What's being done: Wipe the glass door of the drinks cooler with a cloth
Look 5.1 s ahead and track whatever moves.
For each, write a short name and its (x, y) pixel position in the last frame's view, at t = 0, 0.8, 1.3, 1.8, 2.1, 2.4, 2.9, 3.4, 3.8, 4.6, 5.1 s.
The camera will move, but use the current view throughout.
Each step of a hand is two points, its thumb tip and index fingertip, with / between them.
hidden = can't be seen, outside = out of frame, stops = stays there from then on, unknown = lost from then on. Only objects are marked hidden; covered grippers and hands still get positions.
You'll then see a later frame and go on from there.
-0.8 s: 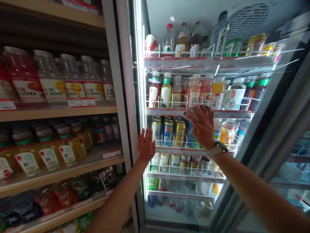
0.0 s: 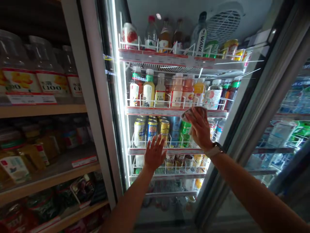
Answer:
grey-brown cleaning cloth: (195, 115) (201, 136) (198, 167) (220, 125) (210, 160) (221, 137) (213, 165) (190, 127) (167, 164) (145, 164) (143, 131)
left hand: (165, 150)/(164, 138) (180, 152)/(177, 140) (190, 150)/(189, 139) (191, 149)/(190, 139) (191, 150)/(190, 140) (191, 149)/(190, 140) (190, 149)/(190, 140) (165, 150)/(160, 140) (157, 156)/(152, 144) (137, 153)/(128, 136) (136, 153)/(128, 137)
right hand: (191, 127)/(184, 117) (201, 142)/(192, 138) (201, 170)/(191, 169) (217, 134)/(215, 126) (212, 165)/(204, 160) (220, 145)/(215, 137) (211, 170)/(211, 162) (187, 138)/(185, 127) (170, 171)/(159, 165) (148, 172)/(136, 164) (142, 142)/(132, 130)

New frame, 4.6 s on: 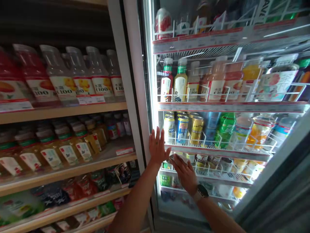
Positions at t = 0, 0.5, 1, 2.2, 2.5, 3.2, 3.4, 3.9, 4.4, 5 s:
grey-brown cleaning cloth: (178, 160) (177, 127) (183, 159) (222, 152) (226, 165) (232, 164) (240, 158) (263, 157) (300, 133) (296, 150)
left hand: (172, 149)/(162, 131) (171, 149)/(162, 131) (171, 144)/(162, 131) (200, 151)/(193, 140) (221, 157)/(218, 144) (219, 155)/(216, 142) (222, 155)/(217, 142) (253, 153)/(249, 139) stops
right hand: (181, 168)/(169, 159) (177, 138)/(167, 125) (188, 165)/(175, 159) (225, 156)/(215, 146) (229, 175)/(216, 168) (237, 173)/(224, 166) (247, 167)/(233, 160) (264, 168)/(256, 157) (286, 147)/(291, 130) (286, 163)/(295, 149)

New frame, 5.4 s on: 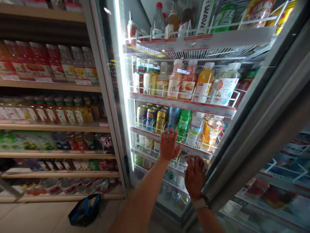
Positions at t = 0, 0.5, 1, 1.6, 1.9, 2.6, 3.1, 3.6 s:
grey-brown cleaning cloth: (196, 162) (177, 136) (146, 147) (132, 116) (135, 137) (124, 125) (135, 120) (136, 109)
left hand: (180, 145)/(176, 132) (162, 144)/(160, 130) (137, 135)/(132, 125) (124, 127)/(119, 116) (128, 132)/(122, 120) (126, 134)/(123, 122) (144, 127)/(137, 116) (143, 119)/(141, 109)
right hand: (189, 169)/(190, 159) (170, 144)/(170, 131) (146, 154)/(139, 144) (130, 124)/(125, 113) (133, 144)/(129, 136) (135, 134)/(132, 123) (152, 126)/(151, 116) (153, 132)/(155, 122)

